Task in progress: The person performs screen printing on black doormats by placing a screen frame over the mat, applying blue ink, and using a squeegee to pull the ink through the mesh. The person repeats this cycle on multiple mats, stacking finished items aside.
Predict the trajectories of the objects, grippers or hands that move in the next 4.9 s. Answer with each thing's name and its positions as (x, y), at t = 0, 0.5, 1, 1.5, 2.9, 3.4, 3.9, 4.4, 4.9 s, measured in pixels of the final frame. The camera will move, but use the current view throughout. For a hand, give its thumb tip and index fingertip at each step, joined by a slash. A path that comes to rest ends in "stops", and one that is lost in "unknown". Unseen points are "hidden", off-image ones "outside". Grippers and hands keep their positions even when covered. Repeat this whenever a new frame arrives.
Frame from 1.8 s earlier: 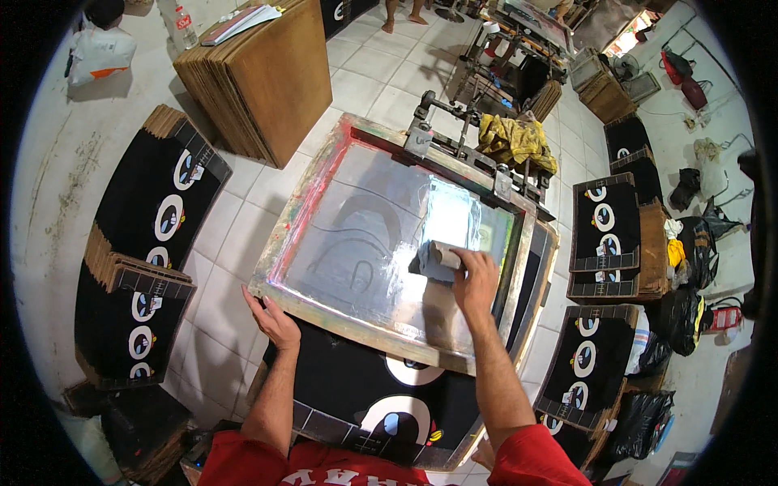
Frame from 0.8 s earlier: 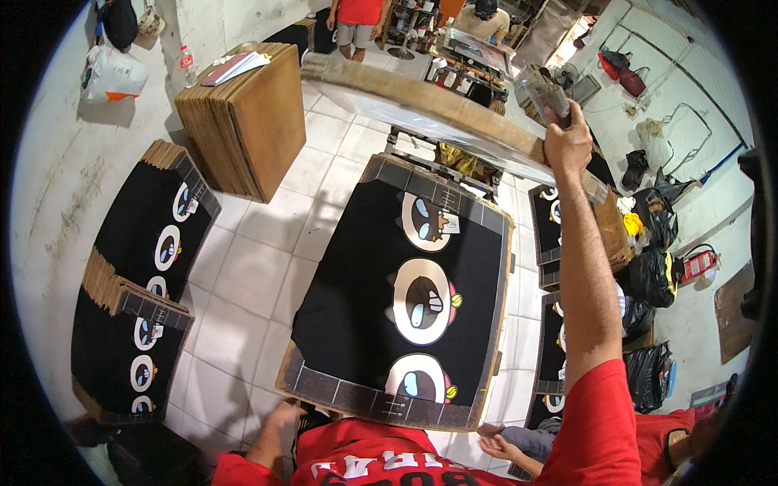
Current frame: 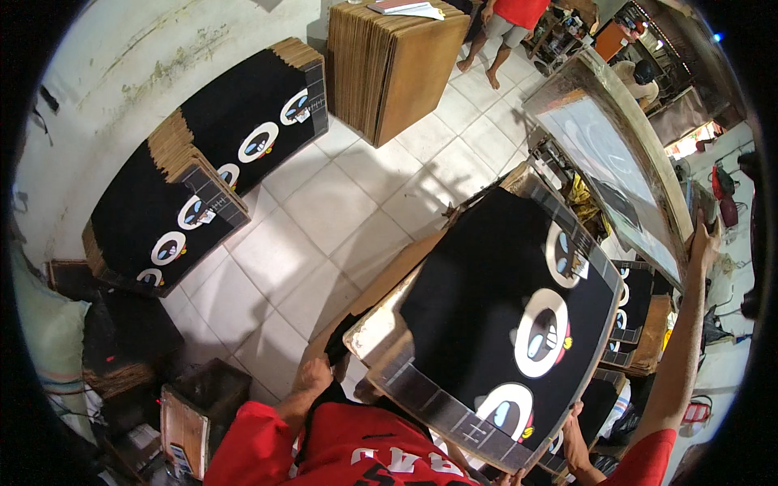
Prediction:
wooden screen printing frame: (614, 170) (616, 170) (617, 170) (617, 159) (626, 162) (629, 165) (638, 175) (562, 246) (499, 248)
small squeegee: (701, 204) (705, 204) (707, 203) (701, 197) hidden hidden hidden (582, 302) (553, 230)
black cartoon-print mat on board: (377, 292) (371, 293) (369, 295) (336, 253) (496, 313) (502, 310) (499, 307) (519, 320) (519, 320)
left hand: (325, 368)/(322, 363) (325, 379)/(322, 374) (316, 370)/(311, 366) (230, 235)/(223, 242) (367, 324)/(351, 313) (372, 315)/(350, 296) (370, 309)/(347, 288) (421, 169)/(424, 178) (390, 237)/(363, 228)
right hand: (699, 211)/(711, 213) (704, 209)/(716, 210) (705, 207)/(716, 207) (701, 199)/(713, 199) (704, 202)/(709, 198) (710, 194)/(714, 190) (707, 203)/(713, 200) (580, 319)/(598, 299) (558, 240)/(561, 229)

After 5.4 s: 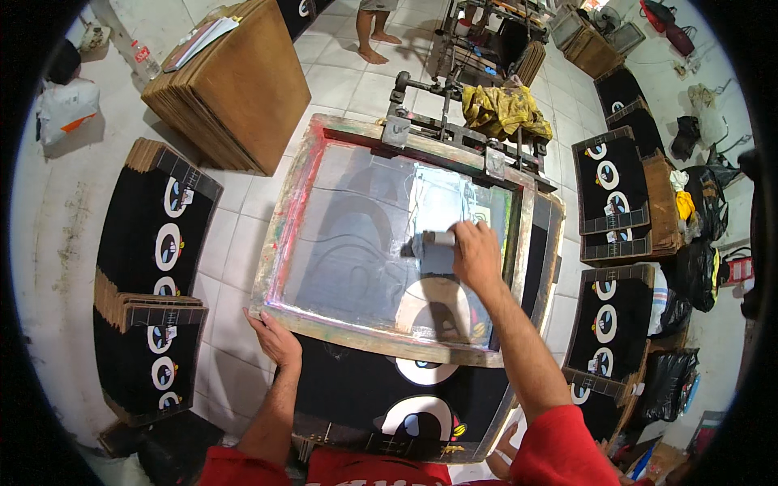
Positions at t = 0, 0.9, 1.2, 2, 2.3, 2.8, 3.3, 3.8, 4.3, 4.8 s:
wooden screen printing frame: (395, 241) (395, 238) (399, 239) (382, 244) (388, 242) (395, 259) (435, 95) (525, 96) (495, 119) (500, 82)
small squeegee: (442, 244) (440, 261) (436, 266) (443, 163) (436, 242) (488, 315) (656, 84) (660, 54) hidden hidden
black cartoon-print mat on board: hidden hidden hidden hidden hidden hidden hidden hidden (266, 319) (114, 327)
left hand: (263, 313)/(243, 308) (265, 311)/(245, 306) (264, 310)/(244, 306) (263, 321)/(240, 312) (264, 319)/(243, 309) (214, 302)/(203, 276) (298, 400)/(297, 402) (306, 418)/(305, 418) (223, 366)/(221, 366) unknown
right hand: (460, 240)/(455, 230) (461, 265)/(457, 256) (460, 275)/(453, 262) (452, 177)/(452, 155) (460, 250)/(452, 233) (501, 345)/(512, 317) (660, 104)/(678, 84) (659, 68)/(677, 52) (650, 72)/(664, 58) unknown

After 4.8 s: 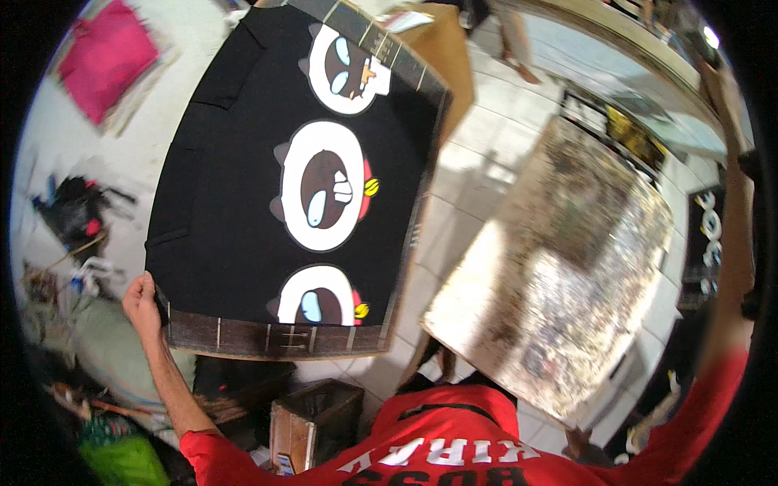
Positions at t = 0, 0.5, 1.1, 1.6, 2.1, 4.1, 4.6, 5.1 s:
wooden screen printing frame: (627, 93) (629, 81) (659, 126) (637, 107) (637, 116) hidden (620, 90) (567, 196)
black cartoon-print mat on board: (298, 188) (394, 222) (536, 273) (547, 277) (543, 275) stops
left hand: (147, 274)/(156, 281) (261, 318)/(268, 332) (412, 290)/(409, 300) (433, 305)/(416, 295) (430, 303)/(409, 287) (629, 295)/(636, 272) (616, 311)/(625, 280) (421, 196)/(437, 201)

